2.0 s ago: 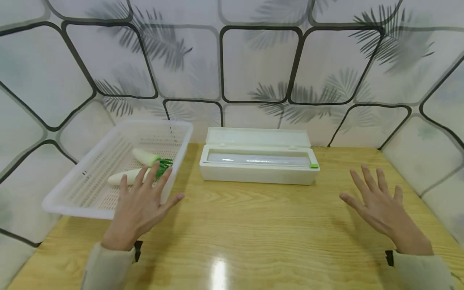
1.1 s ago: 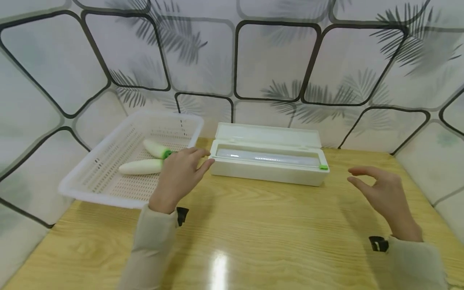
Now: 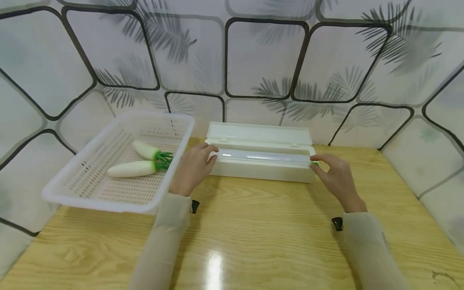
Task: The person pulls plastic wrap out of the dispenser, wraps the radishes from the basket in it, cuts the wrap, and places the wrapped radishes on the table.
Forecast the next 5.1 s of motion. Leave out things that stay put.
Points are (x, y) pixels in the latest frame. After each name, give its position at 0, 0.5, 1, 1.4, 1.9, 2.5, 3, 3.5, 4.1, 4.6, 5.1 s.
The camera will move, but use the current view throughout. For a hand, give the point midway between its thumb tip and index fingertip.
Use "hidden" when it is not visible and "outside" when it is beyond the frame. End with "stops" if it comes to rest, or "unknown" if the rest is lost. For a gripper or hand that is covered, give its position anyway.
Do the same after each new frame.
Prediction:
left hand: (217, 154) (219, 154) (220, 153) (219, 151) (218, 150) (217, 146) (218, 144) (217, 146) (221, 145) (222, 143) (222, 137)
right hand: (311, 162) (306, 164) (301, 165) (301, 163) (302, 159) (298, 161) (303, 153) (300, 149) (300, 150) (300, 147) (303, 145)

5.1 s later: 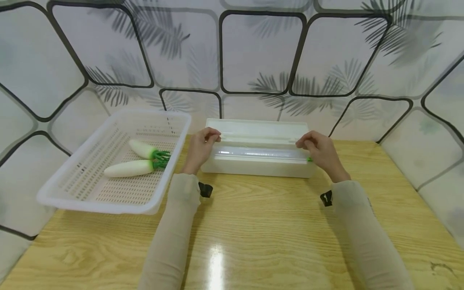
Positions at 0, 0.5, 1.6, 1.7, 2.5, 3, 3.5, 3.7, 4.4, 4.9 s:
clear plastic wrap: (258, 148) (259, 146) (261, 139) (261, 139) (263, 132) (263, 128) (266, 124) (266, 122) (266, 117) (267, 117)
left hand: (219, 135) (218, 130) (217, 116) (216, 115) (215, 103) (213, 94) (214, 84) (214, 79) (211, 69) (211, 69)
right hand: (301, 141) (304, 137) (313, 122) (314, 121) (319, 108) (323, 99) (329, 89) (332, 84) (340, 74) (340, 75)

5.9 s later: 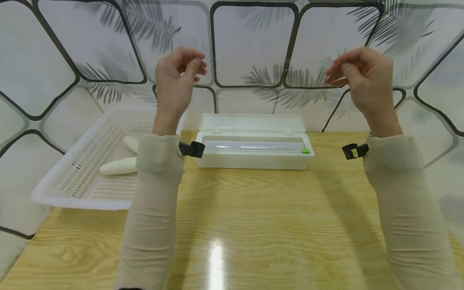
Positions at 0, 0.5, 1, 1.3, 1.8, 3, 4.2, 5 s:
clear plastic wrap: (261, 109) (260, 111) (260, 115) (259, 119) (260, 130) (259, 173) (255, 194) (255, 196)
left hand: (203, 60) (202, 64) (201, 73) (199, 76) (197, 96) (200, 199) (211, 235) (212, 237)
right hand: (337, 62) (338, 67) (337, 75) (341, 82) (347, 107) (331, 195) (304, 235) (299, 237)

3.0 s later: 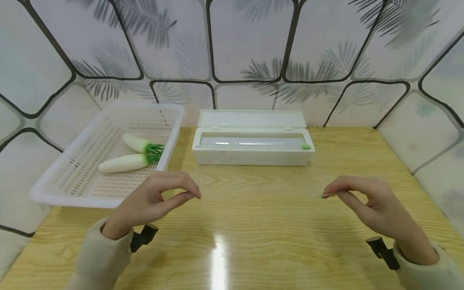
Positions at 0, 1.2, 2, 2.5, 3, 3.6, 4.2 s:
clear plastic wrap: (257, 171) (254, 192) (254, 194) stops
left hand: (197, 198) (210, 233) (211, 235) (209, 234) (208, 228) (188, 199) (155, 165)
right hand: (331, 193) (304, 232) (299, 234) (304, 232) (301, 227) (296, 199) (278, 182)

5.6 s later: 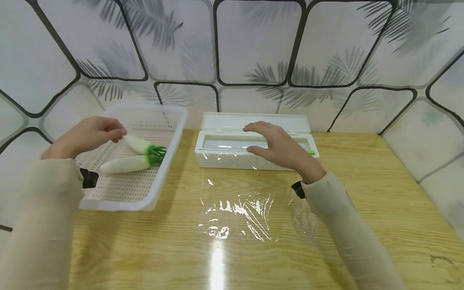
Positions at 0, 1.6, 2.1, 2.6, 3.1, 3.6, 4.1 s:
white radish with green stalks: (130, 164) hidden hidden (129, 148) (127, 137) (146, 131) (173, 139)
right hand: (245, 140) (238, 138) (246, 141) (251, 144) (254, 144) (257, 145) (258, 141)

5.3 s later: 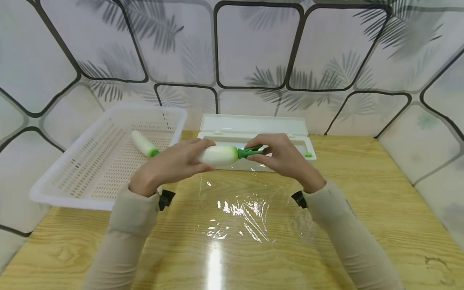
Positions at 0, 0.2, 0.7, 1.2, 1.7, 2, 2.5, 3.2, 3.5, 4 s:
white radish with green stalks: (218, 155) (222, 156) (242, 163) (256, 186) (259, 206) (262, 208) (260, 208) (258, 204) (257, 201) (256, 200)
left hand: (215, 159) (217, 160) (218, 166) (231, 186) (234, 205) (236, 205) (234, 207) (231, 200) (229, 198) (224, 198)
right hand: (247, 156) (251, 156) (275, 166) (285, 197) (288, 215) (291, 215) (286, 213) (285, 208) (285, 205) (294, 198)

